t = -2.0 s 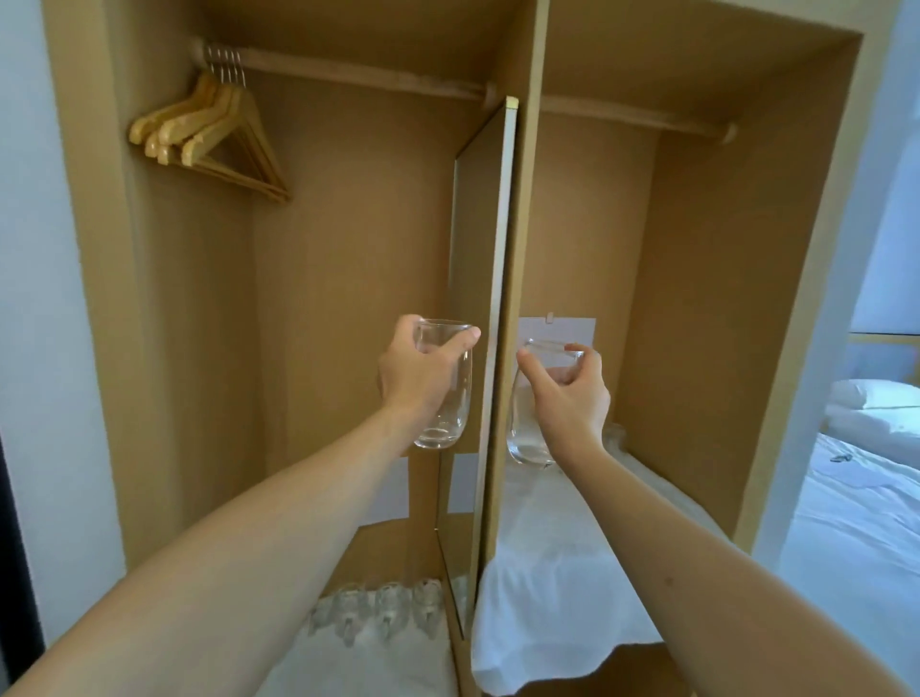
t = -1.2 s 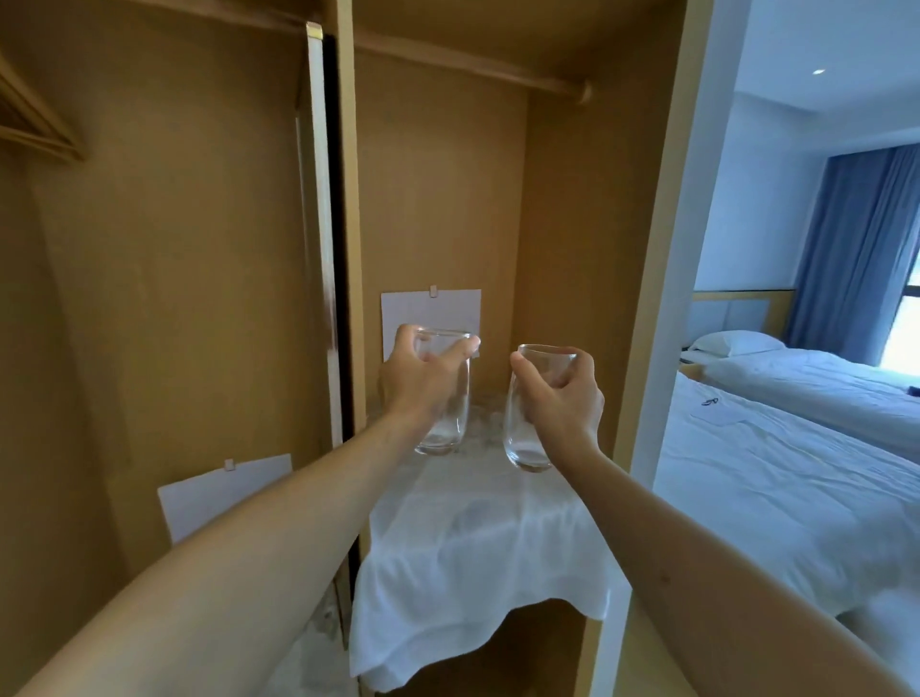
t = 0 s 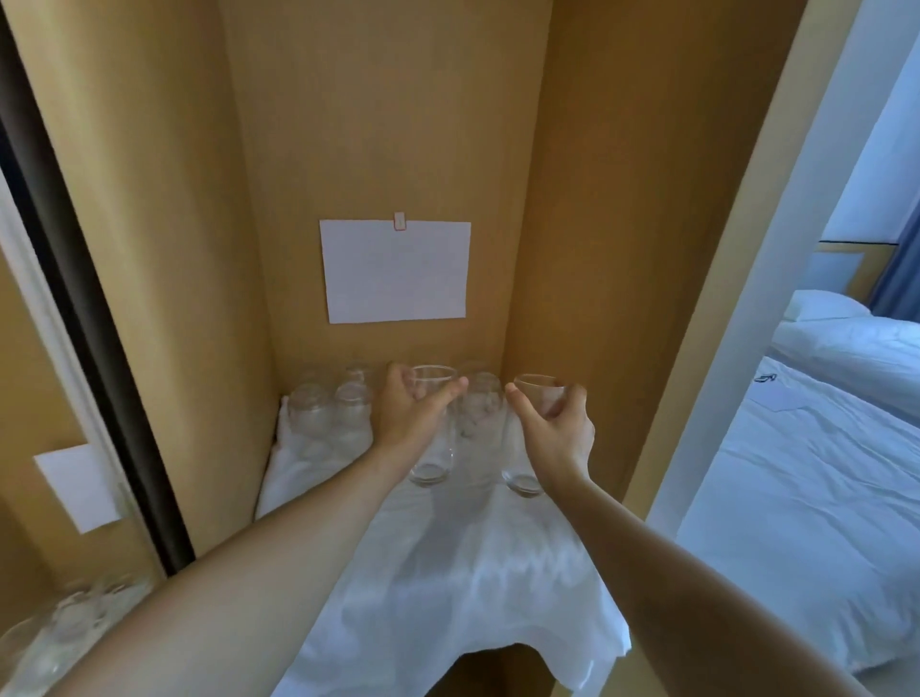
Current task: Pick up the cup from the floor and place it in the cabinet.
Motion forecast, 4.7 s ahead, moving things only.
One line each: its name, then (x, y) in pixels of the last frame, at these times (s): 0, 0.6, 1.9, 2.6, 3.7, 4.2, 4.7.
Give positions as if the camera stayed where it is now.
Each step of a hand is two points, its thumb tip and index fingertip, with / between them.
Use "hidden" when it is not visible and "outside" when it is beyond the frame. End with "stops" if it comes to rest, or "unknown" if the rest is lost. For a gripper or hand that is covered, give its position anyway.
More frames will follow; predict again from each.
clear rounded glass tumbler: (431, 424) (416, 454) (326, 466) (313, 442) (323, 457) stops
clear glass tumbler: (530, 434) (485, 450) (413, 463) (414, 461) (399, 439) (369, 440) (362, 442)
left hand: (467, 376)/(423, 380) (446, 410)/(398, 412) (361, 492)/(315, 475) (331, 463)/(297, 442) (339, 455)/(319, 404) stops
right hand: (514, 383)/(544, 403) (467, 411)/(491, 402) (389, 498)/(417, 466) (389, 497)/(417, 468) (396, 472)/(409, 421) (382, 461)/(377, 398) (367, 463)/(357, 401)

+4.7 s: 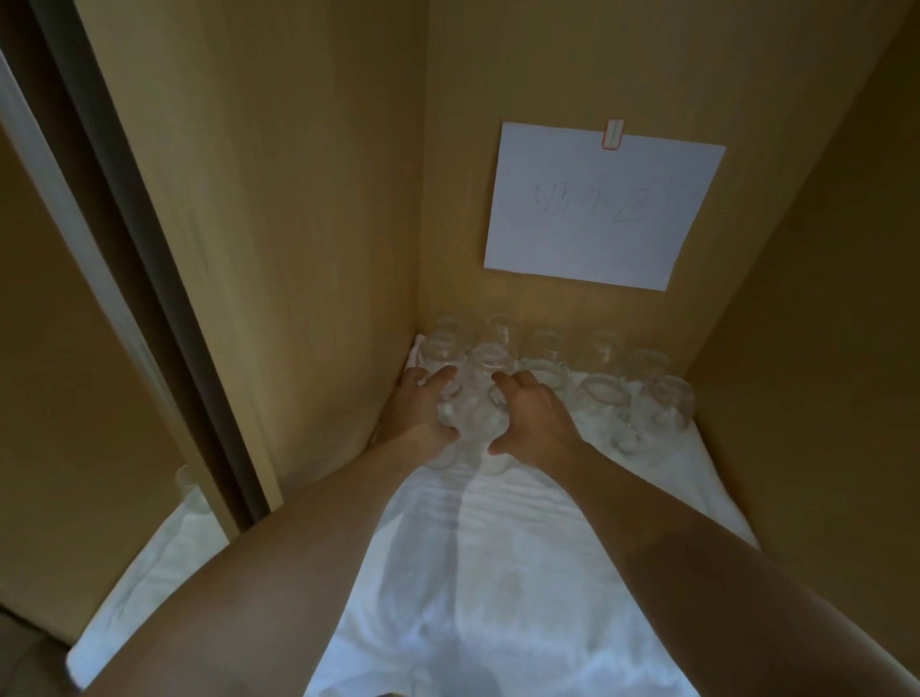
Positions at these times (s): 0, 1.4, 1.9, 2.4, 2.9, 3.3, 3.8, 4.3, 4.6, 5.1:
clear rounded glass tumbler: (444, 424) (442, 400) (442, 400) (442, 400) (442, 400) (442, 400) (442, 400) hidden hidden hidden
clear glass tumbler: (489, 421) (492, 401) (492, 401) (492, 401) (492, 401) (492, 401) (492, 401) hidden hidden hidden
left hand: (456, 431)/(452, 364) (480, 427)/(465, 348) (472, 495)/(439, 412) (424, 608)/(399, 498) outside outside outside outside (35, 595)/(20, 526) (56, 550)/(67, 493)
right hand: (488, 453)/(495, 372) (486, 458)/(507, 370) (471, 520)/(490, 415) (429, 611)/(463, 478) outside outside outside/(14, 664) (47, 682)/(102, 579) (62, 629)/(120, 548) (70, 588)/(139, 533)

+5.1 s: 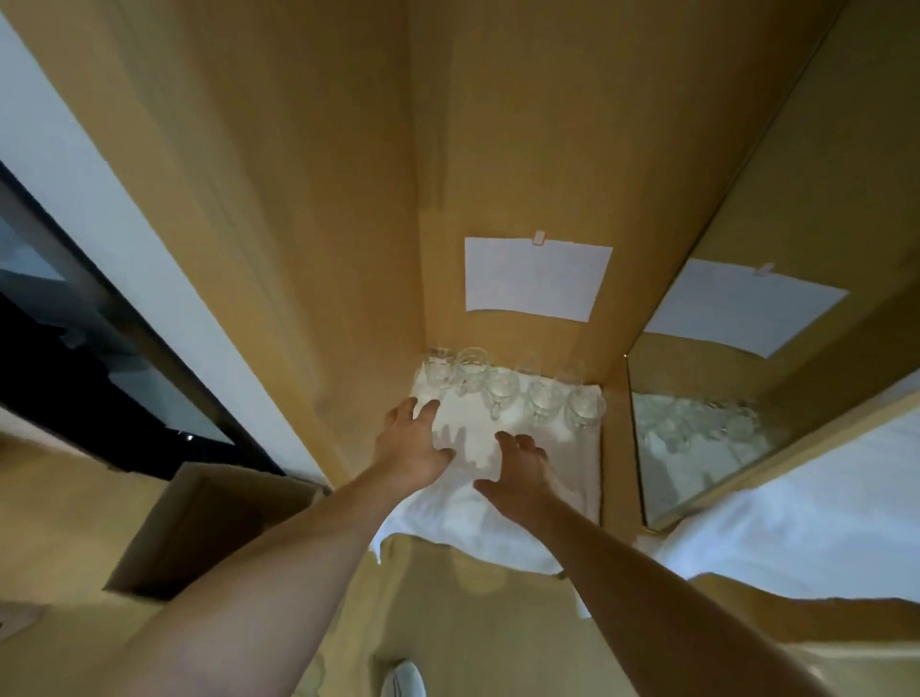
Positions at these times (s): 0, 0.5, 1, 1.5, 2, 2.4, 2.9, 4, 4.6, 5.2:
tall clear drinking glass: (431, 382) (431, 382) (431, 382) (431, 382) (431, 382) (426, 390) (417, 404) (433, 326) (456, 287) (515, 326)
patterned glass mug with handle: (441, 365) (441, 365) (441, 365) (441, 365) (441, 365) (440, 367) (435, 383) (492, 363) (538, 298) (603, 321)
left hand: (453, 447)/(432, 397) (448, 429)/(427, 392) (447, 407)/(420, 388) (437, 393)/(402, 378) (440, 396)/(405, 377) (441, 395)/(422, 377) (437, 405)/(416, 389) (458, 334)/(432, 303) (489, 245)/(457, 213) (629, 224)/(523, 201)
right hand: (472, 478)/(498, 434) (465, 458)/(492, 424) (461, 427)/(482, 407) (447, 384)/(459, 374) (446, 369)/(457, 359) (448, 370)/(453, 375) (449, 380)/(452, 383) (487, 328)/(494, 337) (523, 276)/(542, 295) (629, 323)/(653, 328)

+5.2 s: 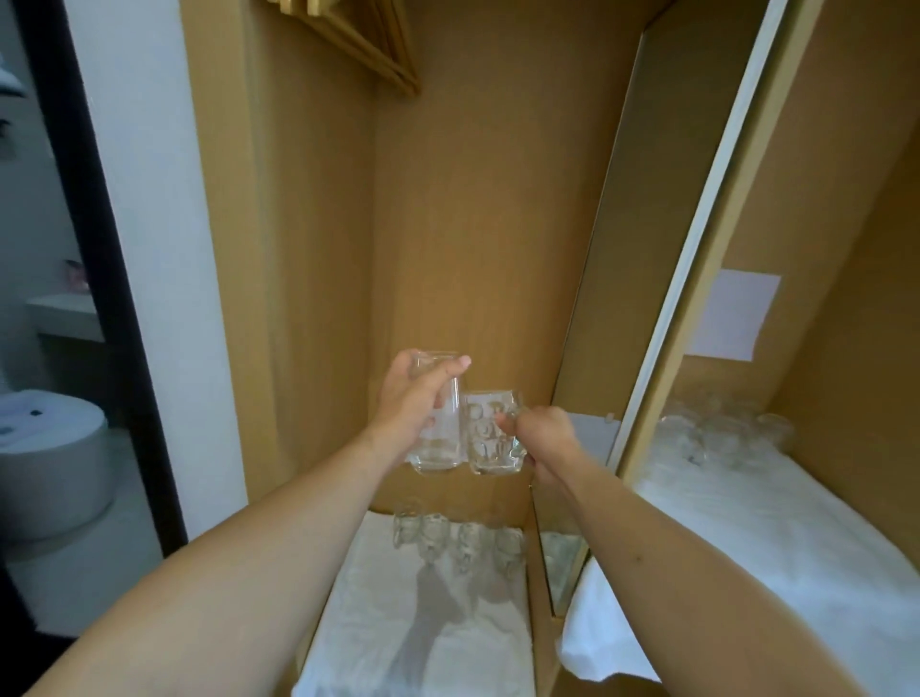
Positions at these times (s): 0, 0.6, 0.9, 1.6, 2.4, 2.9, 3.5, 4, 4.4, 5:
tall clear drinking glass: (436, 412) (625, 510) (728, 547) (752, 524) (726, 489) (723, 486) (718, 487) (716, 475) (710, 470) (709, 471)
patterned glass mug with handle: (493, 433) (664, 518) (788, 563) (843, 544) (788, 500) (772, 493) (761, 490) (762, 499) (759, 487) (757, 484)
left hand: (468, 356)/(436, 355) (681, 435)/(624, 431) (805, 478)/(719, 468) (801, 473)/(738, 470) (755, 463)/(710, 448) (739, 474)/(699, 455) (739, 477)/(700, 455) (738, 467)/(701, 444) (731, 469)/(697, 446) (733, 477)/(695, 449)
right hand: (496, 417)/(512, 424) (658, 495)/(677, 514) (774, 534)/(814, 556) (830, 524)/(857, 544) (778, 490)/(794, 502) (768, 479)/(774, 488) (751, 471)/(773, 488) (760, 477)/(772, 498) (771, 488)/(755, 499) (743, 490)/(740, 452)

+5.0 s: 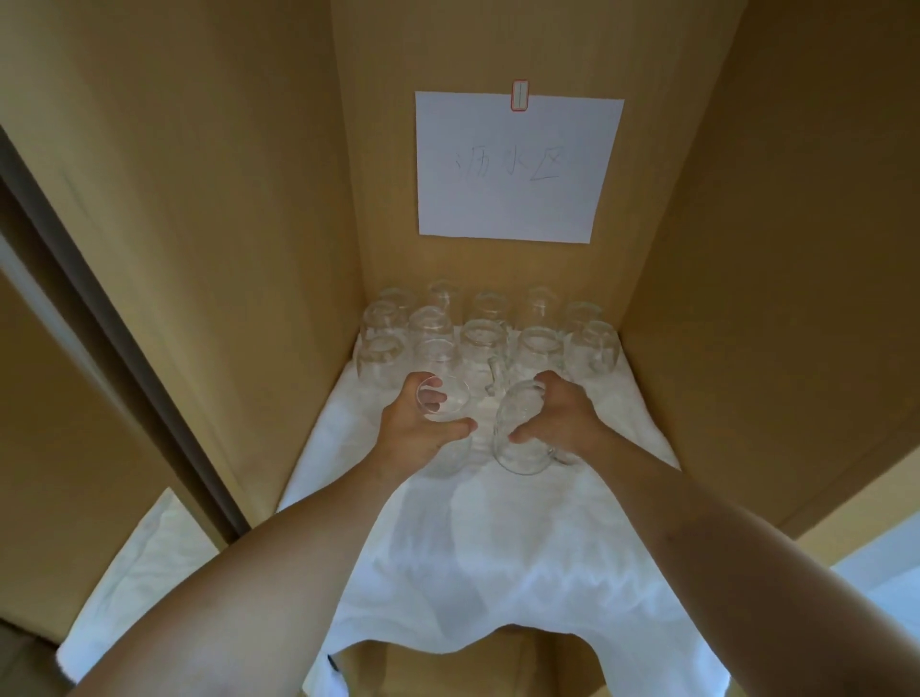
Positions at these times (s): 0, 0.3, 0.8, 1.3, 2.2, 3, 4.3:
tall clear drinking glass: (444, 418) (438, 420) (438, 420) (451, 412) (553, 387) (579, 397) (533, 390)
patterned glass mug with handle: (523, 428) (496, 416) (486, 400) (489, 393) (484, 405) stops
left hand: (477, 425)/(442, 385) (473, 426)/(436, 385) (473, 429)/(437, 384) (480, 431)/(447, 386) (580, 359)/(536, 333) (488, 405)/(470, 365) (456, 396)/(451, 359)
right hand: (504, 438)/(533, 380) (470, 420)/(507, 374) (457, 406)/(497, 357) (473, 388)/(512, 357) (595, 373)/(560, 396) (550, 409)/(586, 362) (503, 387)/(527, 336)

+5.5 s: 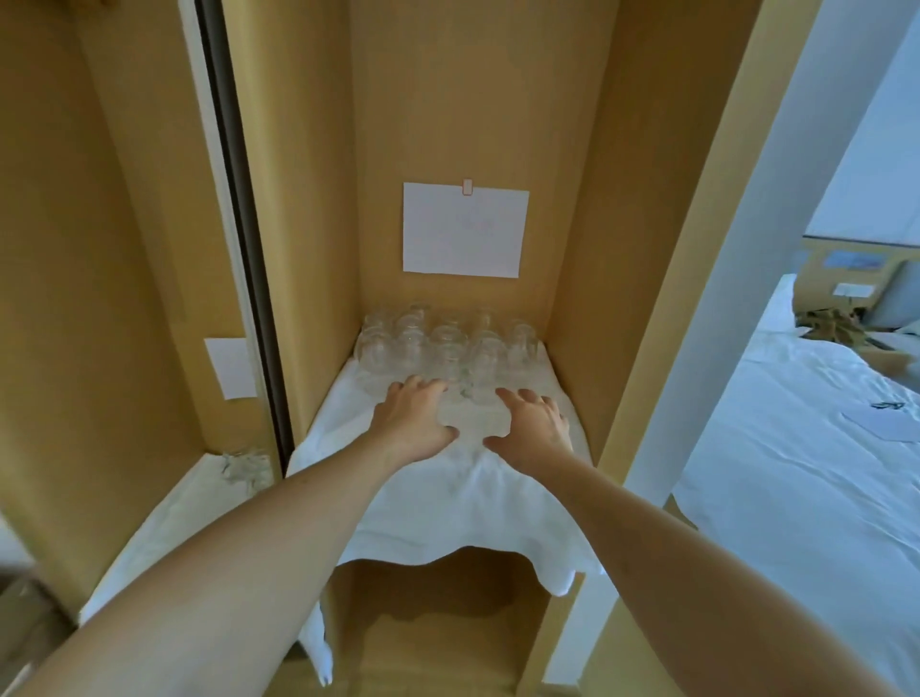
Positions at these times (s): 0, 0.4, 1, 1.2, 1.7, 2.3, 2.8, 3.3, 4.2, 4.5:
left hand: (461, 427)/(444, 381) (404, 464)/(387, 408) (163, 488)/(161, 428) (90, 493)/(88, 430) (33, 544)/(38, 490) (107, 506)/(106, 471) (150, 492)/(148, 464) (157, 471)/(163, 451) (204, 493)/(206, 476) (226, 501)/(228, 483)
right hand: (485, 436)/(500, 387) (425, 471)/(443, 409) (213, 496)/(244, 425) (163, 521)/(198, 462) (89, 560)/(140, 488) (145, 520)/(185, 473) (180, 501)/(214, 466) (178, 487)/(218, 459) (223, 502)/(255, 487) (244, 505)/(271, 491)

